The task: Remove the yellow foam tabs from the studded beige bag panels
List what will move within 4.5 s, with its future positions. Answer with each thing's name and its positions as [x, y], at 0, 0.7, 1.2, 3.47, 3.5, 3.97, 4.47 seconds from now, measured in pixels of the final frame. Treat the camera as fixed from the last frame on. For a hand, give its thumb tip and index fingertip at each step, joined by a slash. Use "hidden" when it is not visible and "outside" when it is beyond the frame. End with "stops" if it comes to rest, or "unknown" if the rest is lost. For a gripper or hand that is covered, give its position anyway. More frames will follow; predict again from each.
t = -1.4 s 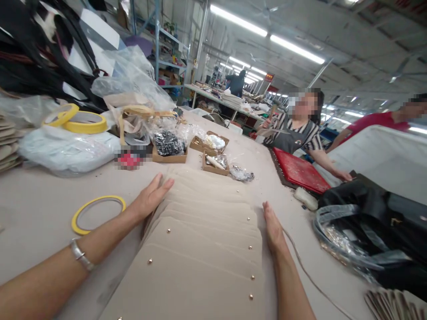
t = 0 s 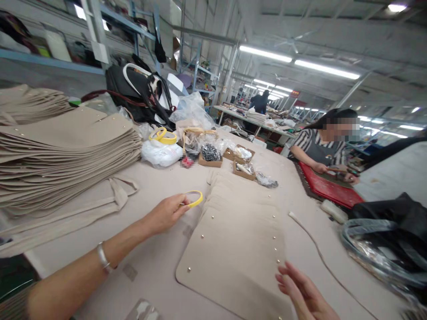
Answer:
thin yellow tape roll: [192, 199] [242, 309] [244, 318] [266, 312] [270, 318] [243, 284] [242, 282]
left hand: [189, 206]/[189, 208] outside outside outside outside [250, 319]/outside [251, 319]/outside
right hand: [284, 276]/[282, 265] outside outside outside outside [284, 313]/outside [282, 311]/outside

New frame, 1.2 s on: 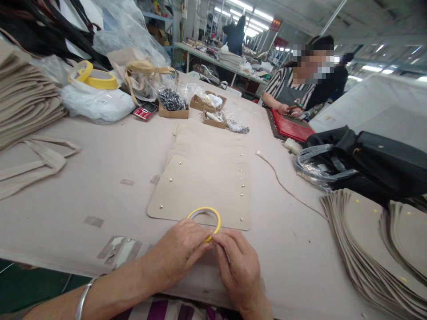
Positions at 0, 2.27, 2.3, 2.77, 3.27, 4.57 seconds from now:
thin yellow tape roll: [204, 224] [223, 216] [224, 218] [210, 207] [209, 206] [228, 212]
left hand: [209, 245]/[214, 247] [228, 240]/[226, 253] [228, 240]/[226, 253] [217, 227]/[217, 230] [217, 227]/[217, 230] [226, 230]/[238, 217]
right hand: [220, 244]/[209, 240] [239, 233]/[238, 237] [242, 231]/[241, 237] [242, 216]/[244, 222] [242, 216]/[241, 222] [247, 223]/[241, 220]

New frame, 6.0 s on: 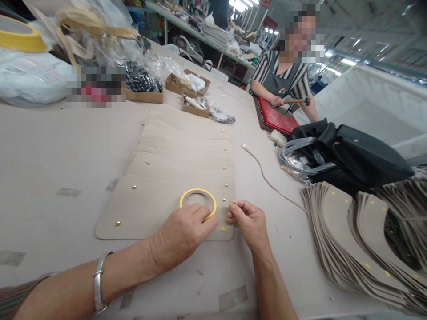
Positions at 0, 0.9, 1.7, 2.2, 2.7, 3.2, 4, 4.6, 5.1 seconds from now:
thin yellow tape roll: [198, 206] [195, 205] [191, 208] [190, 210] [196, 198] [192, 193] [195, 200] [187, 217] [190, 216]
stack of studded beige bag panels: [177, 175] [177, 175] [177, 175] [177, 175] [177, 175] [177, 175] [171, 191] [165, 202] [165, 202]
small yellow tab: [231, 204] [224, 200] hidden hidden [213, 256] stops
left hand: [209, 226]/[208, 231] [204, 226]/[204, 229] [204, 220]/[216, 202] [205, 223]/[206, 228] [207, 214]/[206, 218] [202, 209]/[202, 212] [204, 214]/[211, 212] [202, 236]/[212, 218] [203, 232]/[202, 240]
right hand: [229, 204]/[228, 207] [229, 201]/[227, 203] [222, 217]/[216, 210] [217, 225]/[208, 227] [228, 196]/[228, 199] [224, 191]/[222, 195] [224, 193]/[222, 195] [210, 233]/[202, 236] [218, 227]/[214, 229]

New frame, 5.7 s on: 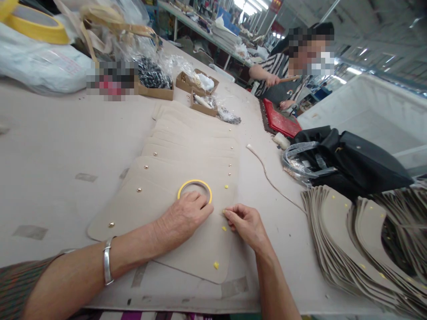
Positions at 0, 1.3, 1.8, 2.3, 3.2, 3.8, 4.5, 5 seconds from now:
thin yellow tape roll: [194, 196] [190, 195] [203, 202] [201, 201] [199, 182] [198, 183] [198, 184] [199, 186]
stack of studded beige bag panels: [179, 187] [172, 201] [183, 182] stops
left hand: [204, 212]/[204, 216] [204, 208]/[204, 212] [216, 218]/[228, 202] [211, 216]/[212, 225] [206, 196]/[207, 201] [206, 196]/[207, 201] unknown
right hand: [225, 211]/[225, 215] [226, 220]/[222, 227] [226, 218]/[218, 213] [222, 217]/[219, 220] [231, 199]/[232, 205] [232, 201]/[233, 196] [229, 202]/[225, 202] [222, 202]/[214, 197]

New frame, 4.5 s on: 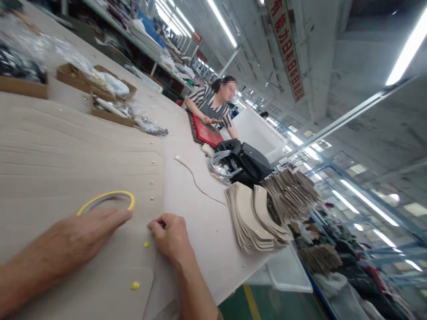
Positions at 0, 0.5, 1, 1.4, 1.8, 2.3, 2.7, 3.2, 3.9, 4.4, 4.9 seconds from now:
thin yellow tape roll: [99, 221] [93, 225] [106, 210] [113, 202] [114, 204] [104, 191] [108, 188] [110, 208] [119, 212] [112, 205] [111, 204]
right hand: [155, 226]/[151, 227] [133, 234]/[120, 232] [140, 220]/[135, 222] [161, 202]/[161, 207] [153, 204]/[152, 210] [157, 206]/[154, 209] [150, 219]/[149, 225] [140, 215]/[131, 211] [154, 209]/[155, 213] [155, 212]/[155, 219] [156, 212]/[159, 210]

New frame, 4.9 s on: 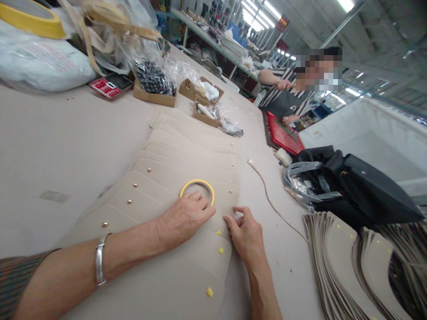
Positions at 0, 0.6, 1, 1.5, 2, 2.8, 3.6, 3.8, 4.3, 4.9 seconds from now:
thin yellow tape roll: [197, 196] [197, 196] [201, 202] [203, 219] [204, 206] [202, 191] [195, 170] [194, 171] [202, 193] [202, 205]
left hand: [204, 214]/[205, 217] [204, 214]/[204, 219] [213, 216]/[223, 210] [217, 238]/[227, 218] [218, 220]/[213, 228] [210, 211]/[208, 214] [203, 184]/[203, 189] [202, 185]/[203, 189] [213, 207]/[226, 194] [216, 217]/[210, 226]
right hand: [229, 216]/[230, 213] [228, 216]/[225, 222] [228, 223]/[224, 226] [227, 241]/[219, 233] [227, 224]/[222, 226] [228, 198]/[226, 201] [230, 198]/[225, 200] [229, 209]/[224, 212] [230, 216]/[227, 205] [227, 223]/[220, 224]

